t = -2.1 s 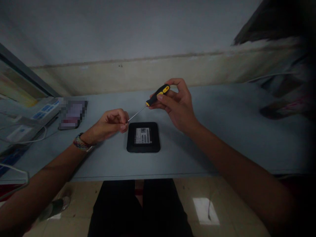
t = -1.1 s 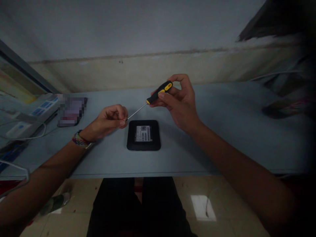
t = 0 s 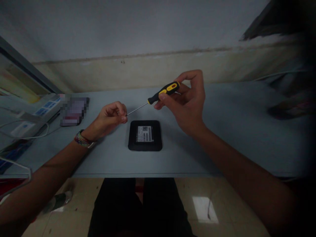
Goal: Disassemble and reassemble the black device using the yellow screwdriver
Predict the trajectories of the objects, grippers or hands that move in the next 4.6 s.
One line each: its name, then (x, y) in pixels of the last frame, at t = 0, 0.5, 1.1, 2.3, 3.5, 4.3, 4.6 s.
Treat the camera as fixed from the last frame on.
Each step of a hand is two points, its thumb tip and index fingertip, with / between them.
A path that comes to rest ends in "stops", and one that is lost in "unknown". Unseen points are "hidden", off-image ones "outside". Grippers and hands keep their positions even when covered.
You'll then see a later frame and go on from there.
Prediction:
yellow and black screwdriver: (157, 97) (155, 94) (155, 95) (154, 96) (147, 105) (130, 115) (129, 118)
tiny screw: (126, 115) (127, 113) (126, 112) (126, 114) (136, 135) (119, 140) (120, 141)
left hand: (128, 119)/(121, 116) (128, 116)/(123, 114) (128, 114)/(122, 112) (128, 117)/(124, 117) (141, 136)/(147, 128) stops
right hand: (157, 94)/(179, 83) (162, 90)/(174, 81) (162, 90)/(168, 83) (161, 90)/(168, 84) (144, 99)/(145, 81) (130, 114)/(128, 97) (130, 119)/(127, 101)

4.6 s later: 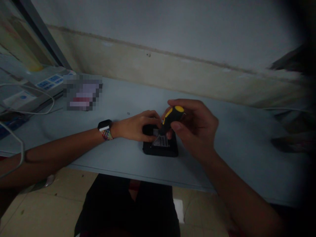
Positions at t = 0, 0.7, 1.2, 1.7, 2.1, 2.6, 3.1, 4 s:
yellow and black screwdriver: (167, 122) (166, 125) (168, 127) (169, 130) (168, 134) (166, 134) (161, 136) (165, 134)
left hand: (157, 140)/(163, 132) (156, 141)/(162, 132) (156, 141)/(162, 131) (156, 141)/(163, 132) (151, 146)/(163, 132) (151, 146)/(164, 131) unknown
right hand: (167, 124)/(169, 103) (164, 128)/(166, 108) (159, 135)/(172, 113) (163, 137)/(175, 120) (172, 131)/(171, 125) (173, 131)/(167, 125) (170, 134)/(166, 126) (174, 125)/(166, 122)

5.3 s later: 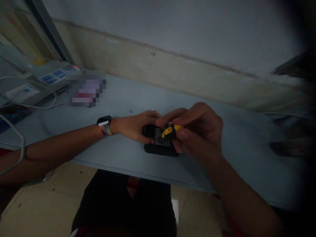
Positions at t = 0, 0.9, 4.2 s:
right hand: (174, 133)/(178, 126) (178, 128)/(171, 122) (173, 136)/(167, 122)

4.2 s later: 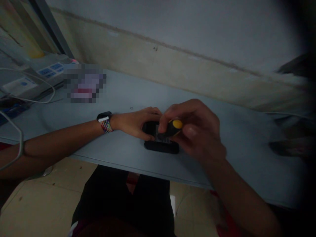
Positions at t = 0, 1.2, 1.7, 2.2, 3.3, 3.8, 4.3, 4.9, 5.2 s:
yellow and black screwdriver: (168, 130) (171, 130) (171, 130) (168, 130) (156, 100) (157, 99) (188, 98) (187, 102) (187, 102)
tiny screw: (131, 108) (131, 108) (131, 108) (131, 108) (131, 108) (121, 102) (154, 98) (165, 105) (165, 106)
right hand: (175, 132)/(170, 118) (175, 130)/(173, 118) (167, 134)/(179, 120) (168, 135)/(178, 123) (168, 92)/(173, 94) (172, 90)/(175, 94) (209, 89)/(209, 95) (206, 93)/(205, 101) (207, 93)/(206, 101)

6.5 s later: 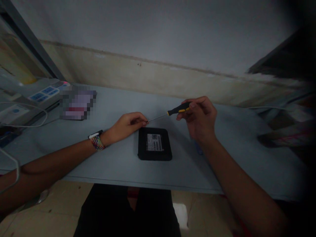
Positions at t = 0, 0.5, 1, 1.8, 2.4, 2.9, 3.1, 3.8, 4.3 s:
yellow and black screwdriver: (174, 111) (173, 111) (175, 112) (176, 112) (169, 106) (165, 108) (165, 108) (163, 111) (159, 112)
tiny screw: (148, 121) (147, 122) (146, 122) (145, 124) (152, 129) (149, 129) (149, 129) (149, 130) hidden
left hand: (146, 124)/(147, 124) (147, 124)/(147, 125) (147, 124)/(147, 125) (145, 131)/(151, 121) (145, 134)/(150, 130) stops
right hand: (189, 102)/(191, 105) (190, 101)/(191, 105) (187, 105)/(191, 104) (187, 109)/(192, 104) (176, 97)/(177, 89) (171, 98)/(172, 91) (170, 98)/(172, 92) (167, 102)/(169, 96) (160, 110)/(164, 100)

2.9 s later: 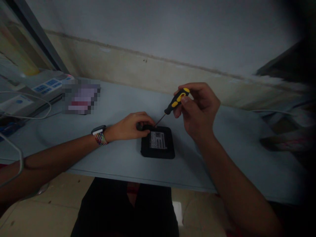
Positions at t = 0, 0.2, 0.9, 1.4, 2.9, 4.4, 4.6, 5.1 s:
yellow and black screwdriver: (173, 105) (172, 106) (170, 108) (167, 110) (163, 111) (165, 110) (164, 111) (167, 113)
right hand: (180, 95)/(182, 89) (179, 96)/(181, 90) (175, 100)/(177, 94) (168, 107)/(172, 98) (163, 110)/(168, 102) (164, 103)/(175, 101) (159, 108)/(173, 103) (176, 104)/(169, 99)

